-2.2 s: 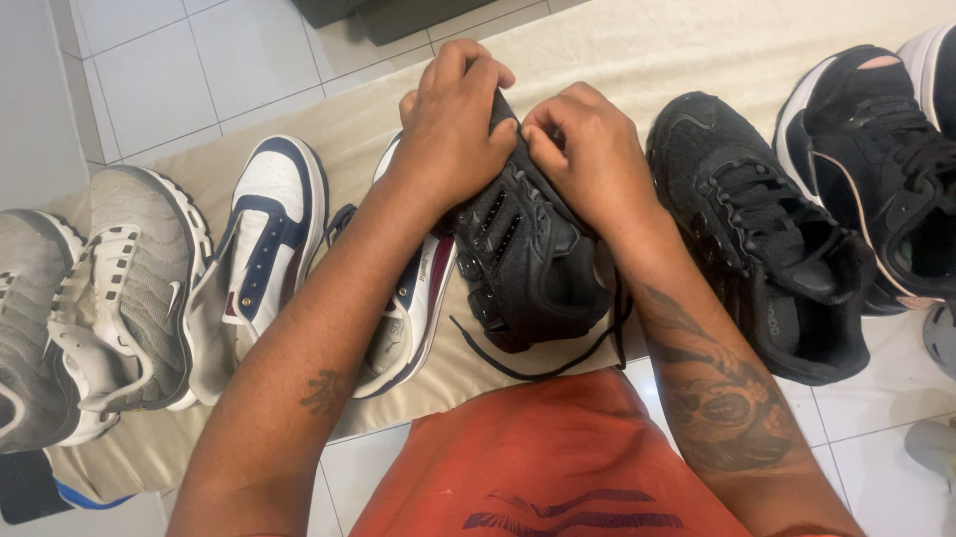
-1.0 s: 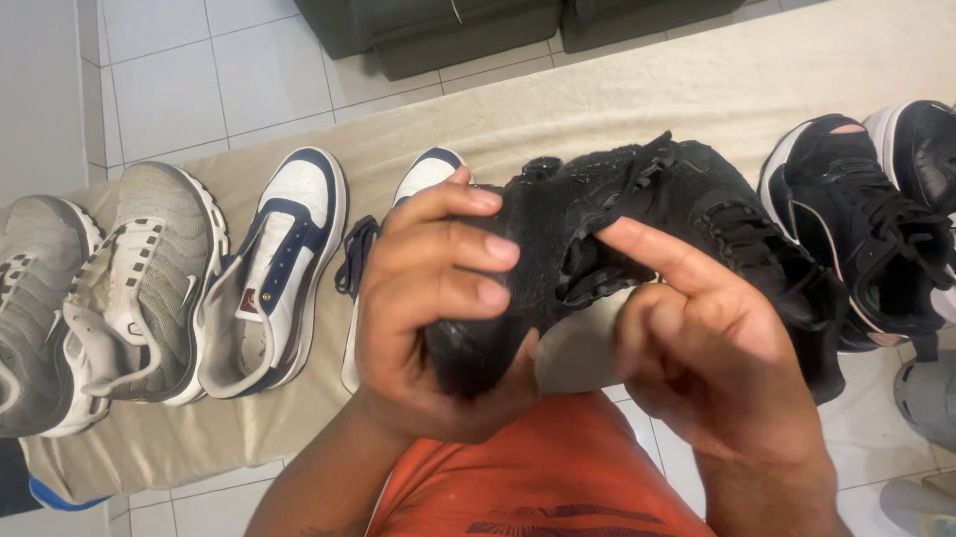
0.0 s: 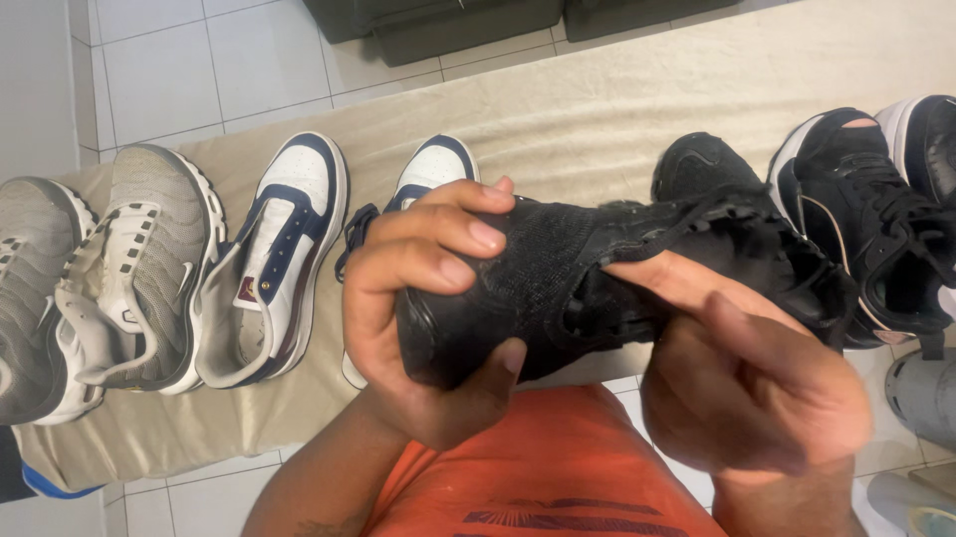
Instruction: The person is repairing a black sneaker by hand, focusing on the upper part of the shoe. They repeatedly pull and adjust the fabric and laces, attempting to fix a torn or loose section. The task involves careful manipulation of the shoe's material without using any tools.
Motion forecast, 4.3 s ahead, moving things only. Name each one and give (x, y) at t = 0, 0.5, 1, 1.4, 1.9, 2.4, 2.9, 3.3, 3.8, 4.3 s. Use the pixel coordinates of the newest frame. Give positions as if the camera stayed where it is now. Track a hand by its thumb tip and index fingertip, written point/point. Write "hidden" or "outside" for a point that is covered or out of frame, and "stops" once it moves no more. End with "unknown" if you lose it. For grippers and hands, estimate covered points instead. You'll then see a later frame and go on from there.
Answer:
black mesh sneaker: (580, 276) (585, 271) (586, 246) (576, 237) (577, 236) (572, 233) (570, 221) (560, 227) (547, 235) (541, 233)
black shoelace: (597, 298) (622, 296) (629, 277) (608, 262) (596, 247) (600, 253) (602, 248) (591, 240) (593, 232) (585, 227)
left hand: (512, 334)/(451, 279) (539, 348)/(491, 298) (570, 345)/(536, 336) (562, 337)/(521, 339) (562, 335)/(513, 318) (549, 326)/(493, 307) (578, 337)/(531, 337) (540, 293)/(504, 266) (529, 279)/(497, 246) (524, 263)/(486, 211)
right hand: (736, 297)/(611, 263) (721, 290)/(647, 268) (658, 241)/(640, 282) (638, 278)/(601, 258) (600, 263)/(610, 252) (607, 266)/(619, 261) (601, 259)/(618, 250) (591, 249)/(604, 237) (602, 253)/(598, 240) (589, 249)/(585, 254)

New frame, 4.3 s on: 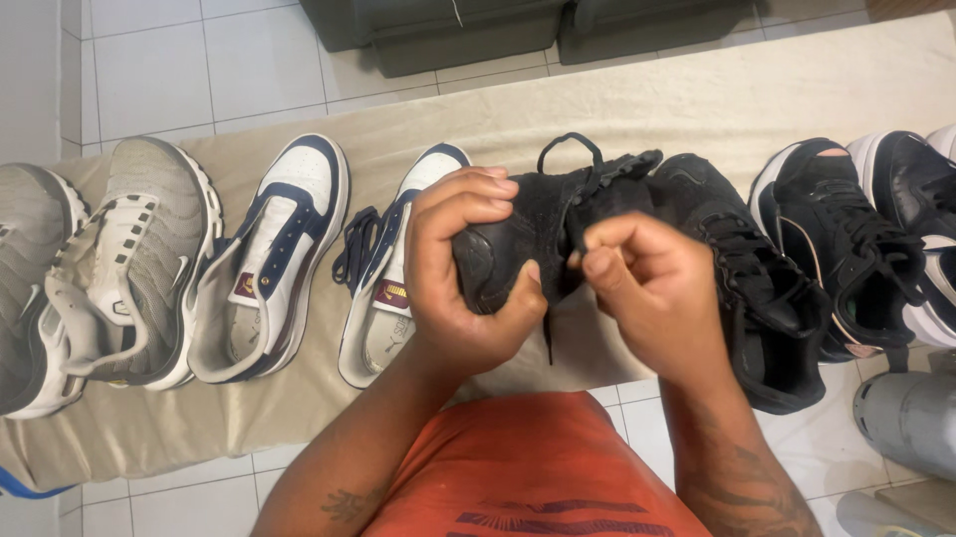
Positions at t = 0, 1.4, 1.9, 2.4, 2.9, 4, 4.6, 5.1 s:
black mesh sneaker: (545, 231) (528, 244) (531, 239) (547, 223) (558, 222) (541, 213) (528, 234) (543, 217)
black shoelace: (577, 239) (572, 271) (570, 309) (567, 245) (596, 283) (584, 241) (567, 315) (572, 258)
left hand: (527, 261)/(497, 209) (503, 268)/(462, 212) (502, 262)/(462, 205) (529, 296)/(514, 276) (552, 303)/(519, 281) (542, 306)/(528, 305) (508, 295)/(457, 260) (531, 304)/(504, 302)
right hand: (586, 252)/(581, 257) (589, 287)/(580, 296) (566, 360)/(579, 358) (562, 272)/(586, 233) (613, 284)/(621, 286) (577, 250)/(592, 235) (574, 383)/(598, 366) (572, 266)/(590, 237)

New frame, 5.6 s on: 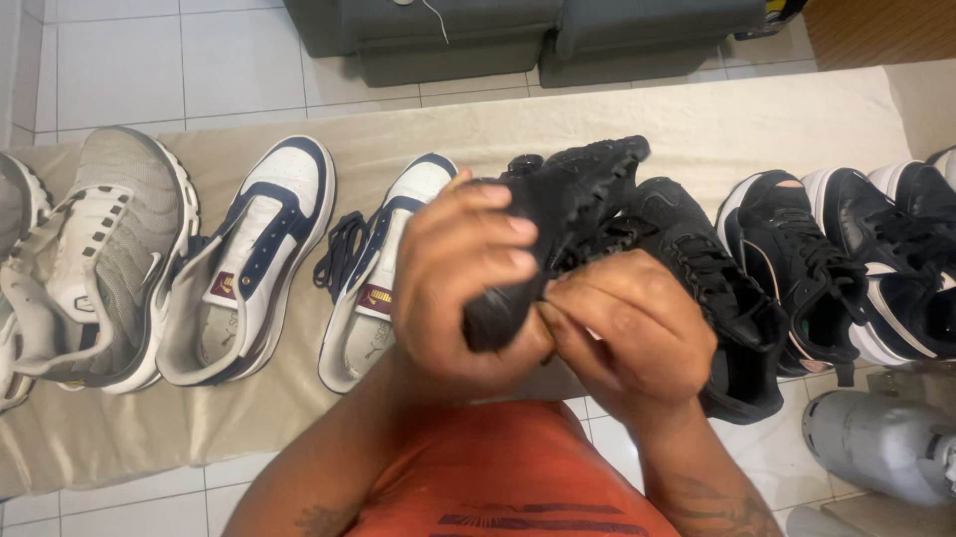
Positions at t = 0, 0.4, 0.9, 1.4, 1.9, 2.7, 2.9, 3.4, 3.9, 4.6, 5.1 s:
black mesh sneaker: (550, 216) (476, 209) (500, 231) (487, 247) (504, 264) (515, 255) (519, 255) (522, 250) (525, 238) (515, 224) (519, 219)
black shoelace: (575, 268) (566, 263) (547, 256) (535, 223) (546, 222) (558, 350) (553, 311) (549, 306) (560, 320) (512, 291) (507, 283)
left hand: (543, 297)/(510, 263) (437, 237)/(377, 180) (486, 261)/(446, 199) (462, 254)/(462, 157) (470, 256)/(482, 150) (499, 216)/(486, 134) (515, 219)/(503, 153) (506, 220)/(485, 176) (501, 237)/(476, 177) (472, 244)/(426, 195) (437, 257)/(376, 208)
right hand: (559, 285)/(566, 285) (683, 192)/(701, 182) (557, 227)/(561, 216) (547, 206)/(542, 206) (574, 191)/(579, 182) (569, 309)/(569, 281) (549, 324)/(547, 287) (533, 341)/(517, 295) (544, 287)/(533, 288) (524, 303)/(509, 277) (491, 286)/(509, 259)

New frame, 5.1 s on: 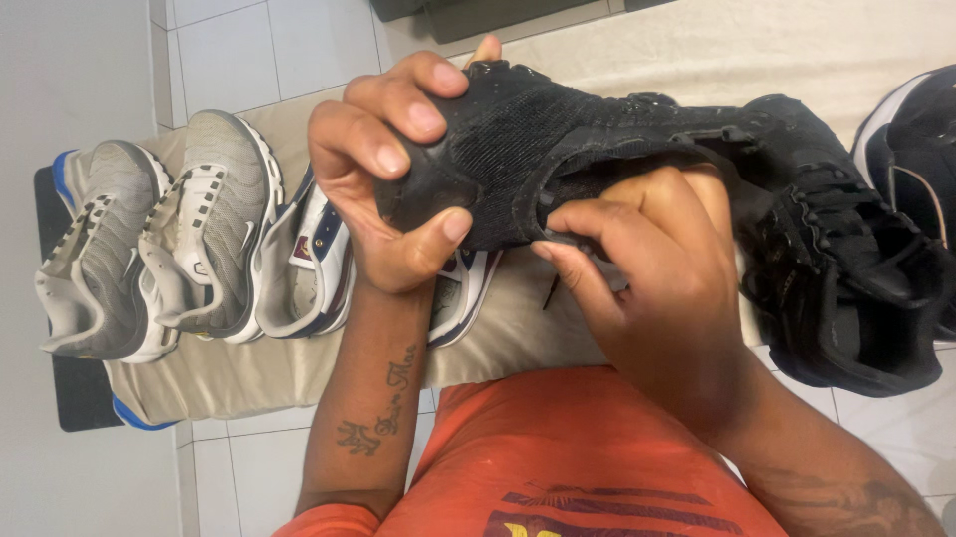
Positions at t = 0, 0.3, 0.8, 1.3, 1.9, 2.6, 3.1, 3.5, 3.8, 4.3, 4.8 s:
black mesh sneaker: (560, 164) (594, 178) (590, 173) (584, 169) (582, 165) (575, 191) (552, 215) (619, 168) (635, 177) (639, 180) (645, 179)
black shoelace: (550, 239) (556, 267) (555, 258) (553, 257) (576, 245) (656, 304) (585, 185) (638, 145) (654, 150) (648, 132) (646, 131)
left hand: (466, 212)/(394, 161) (434, 265)/(347, 231) (410, 236)/(335, 197) (422, 239)/(341, 206) (450, 211)/(382, 169) (511, 202)/(464, 146) (507, 152)/(482, 74) (622, 234)/(559, 110) (581, 180)/(575, 135) (615, 189)/(617, 117) (608, 193)/(609, 130)
right hand: (532, 242)/(551, 212) (553, 292)/(586, 266) (550, 274)/(584, 250) (552, 260)/(564, 246) (568, 275)/(577, 232) (632, 185)/(646, 152) (602, 171)/(620, 158) (662, 147)/(679, 156) (691, 157)/(700, 162) (652, 154)/(654, 145) (660, 139)/(667, 130)

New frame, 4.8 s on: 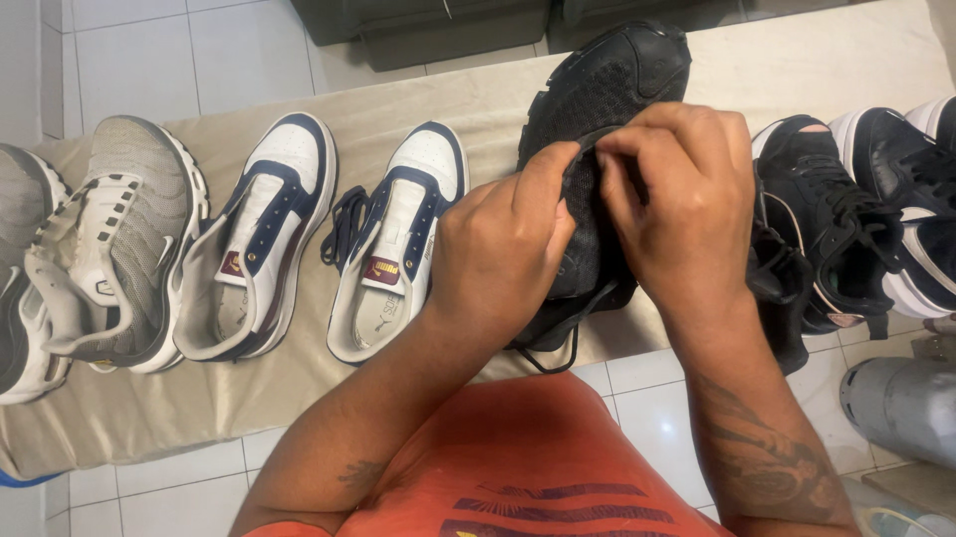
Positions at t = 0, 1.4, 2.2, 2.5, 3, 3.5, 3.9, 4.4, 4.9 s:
black mesh sneaker: (595, 186) (569, 219) (552, 213) (540, 215) (521, 242) (517, 250) (512, 251) (508, 256) (512, 229)
black shoelace: (593, 146) (544, 280) (509, 354) (522, 326) (516, 323) (510, 327) (506, 328) (515, 332) (516, 312)
left hand: (563, 200)/(565, 143) (547, 186)/(534, 175) (525, 192)/(518, 154) (516, 183)/(515, 175) (525, 153)/(528, 143) (510, 161)/(509, 165) (516, 168)/(510, 165) (516, 170)/(506, 163) (506, 165)/(496, 162)
right hand: (605, 153)/(611, 144) (566, 164)/(579, 157) (550, 160)/(562, 159) (545, 150)/(554, 149) (537, 154)/(548, 148) (530, 157)/(535, 146) (529, 159)/(540, 153) (533, 165)/(536, 156) (584, 141)/(583, 144)

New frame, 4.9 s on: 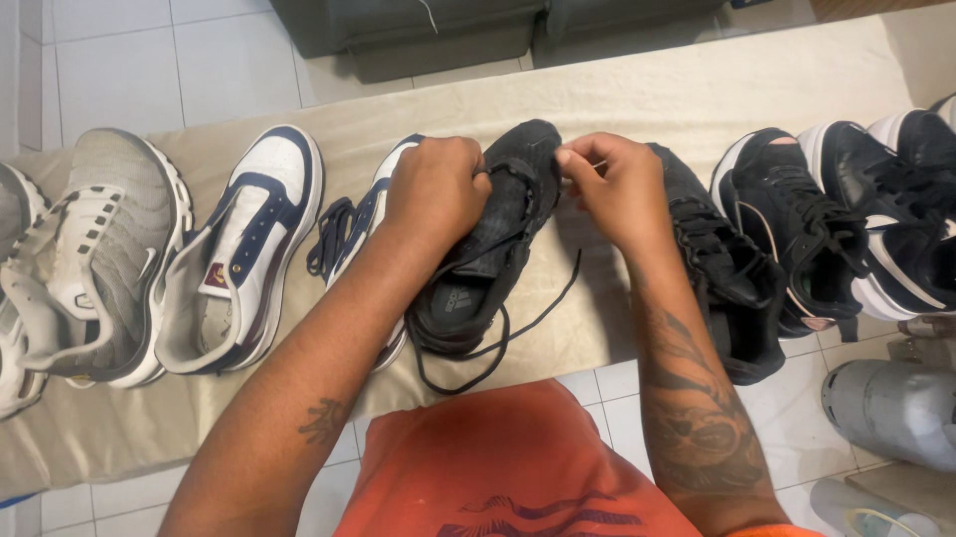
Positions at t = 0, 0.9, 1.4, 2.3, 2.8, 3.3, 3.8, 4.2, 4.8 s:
black mesh sneaker: (490, 239) (506, 192) (498, 197) (488, 202) (519, 210) (542, 208) (528, 230) (539, 226) (539, 226)
black shoelace: (496, 321) (556, 220) (546, 215) (519, 292) (527, 282) (568, 300) (532, 250) (577, 224) (616, 169)
left hand: (483, 178)/(473, 174) (494, 193)/(489, 172) (489, 186)/(487, 164) (480, 136)/(484, 130) (492, 169)/(511, 154) (533, 262)/(536, 248) (501, 151)/(509, 137) (561, 137)/(561, 88) (341, 8)/(354, 29)
right hand: (557, 154)/(556, 157) (558, 180)/(559, 193) (575, 162)/(579, 197) (536, 253)/(543, 246) (617, 143)/(650, 158) (542, 204)/(557, 134) (546, 227)/(556, 189) (538, 215)/(528, 225) (643, 184)/(665, 150)

